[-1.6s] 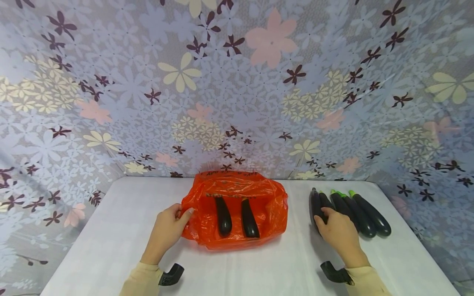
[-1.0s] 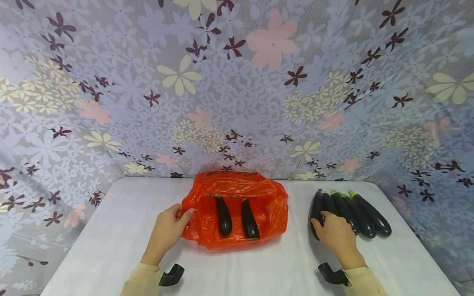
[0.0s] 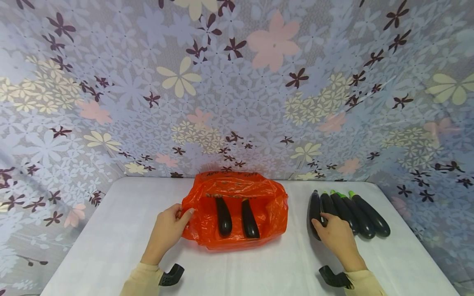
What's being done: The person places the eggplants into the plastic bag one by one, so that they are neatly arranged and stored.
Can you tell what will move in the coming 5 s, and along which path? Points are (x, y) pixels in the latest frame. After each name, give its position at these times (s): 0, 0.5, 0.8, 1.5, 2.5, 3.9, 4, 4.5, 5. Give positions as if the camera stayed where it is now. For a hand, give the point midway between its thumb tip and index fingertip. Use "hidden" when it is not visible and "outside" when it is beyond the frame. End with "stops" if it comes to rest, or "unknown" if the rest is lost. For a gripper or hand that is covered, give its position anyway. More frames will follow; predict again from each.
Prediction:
long dark eggplant with purple stem: (315, 214) (315, 213) (316, 211) (314, 209) (310, 205) (288, 214) (286, 216) (273, 224) (266, 233)
right hand: (323, 216) (324, 216) (324, 215) (323, 211) (322, 208) (300, 218) (298, 220) (284, 229) (277, 237)

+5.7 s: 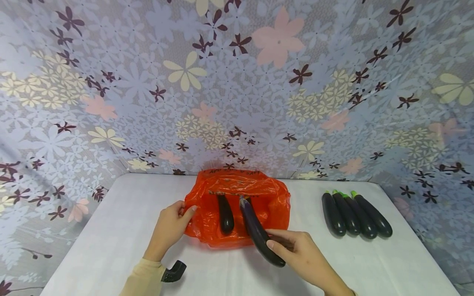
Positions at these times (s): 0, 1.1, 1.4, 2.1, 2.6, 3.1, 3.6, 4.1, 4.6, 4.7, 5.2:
long dark eggplant with purple stem: (258, 234) (250, 223) (247, 221) (241, 217) stops
right hand: (270, 235) (260, 224) (256, 221) (250, 216) (249, 213) (248, 214) (248, 212) (250, 212) (264, 212) (268, 212) (289, 207)

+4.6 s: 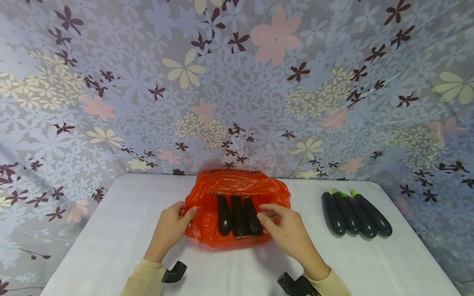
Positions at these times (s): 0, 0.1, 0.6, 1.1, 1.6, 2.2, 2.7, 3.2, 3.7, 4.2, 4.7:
right hand: (263, 211) (267, 211) (288, 206) (309, 203) (327, 198) (341, 199) (345, 202) (347, 207) (343, 212) stops

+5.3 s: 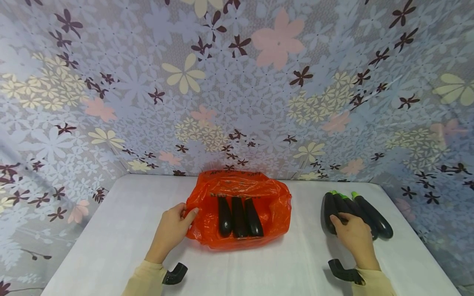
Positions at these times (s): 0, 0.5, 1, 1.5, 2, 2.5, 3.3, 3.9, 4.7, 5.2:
dark eggplant with green stem: (330, 212) (329, 209) (327, 206) (323, 203) (315, 203) (307, 204) (281, 209) (259, 220) (242, 230) (237, 229)
right hand: (342, 214) (342, 211) (340, 208) (336, 204) (329, 204) (321, 205) (294, 211) (271, 224) (256, 231) (251, 229)

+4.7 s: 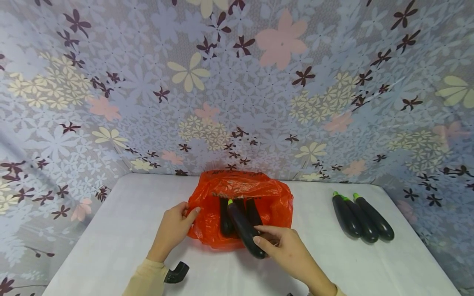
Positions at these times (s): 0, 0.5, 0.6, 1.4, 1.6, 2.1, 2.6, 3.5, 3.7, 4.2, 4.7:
dark eggplant with green stem: (245, 229) (240, 227) (239, 224) (236, 218) stops
right hand: (258, 231) (253, 228) (251, 226) (245, 214) (244, 213) (243, 212) (247, 209) (263, 210) (272, 209) (301, 206) (320, 209)

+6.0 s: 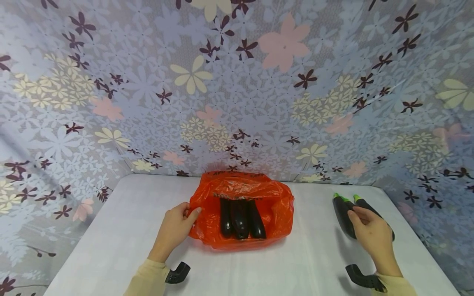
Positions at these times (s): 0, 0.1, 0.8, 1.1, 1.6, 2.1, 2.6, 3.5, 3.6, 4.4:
right hand: (358, 207) (358, 208) (359, 214) (358, 215) (355, 217) (354, 217) (352, 217) stops

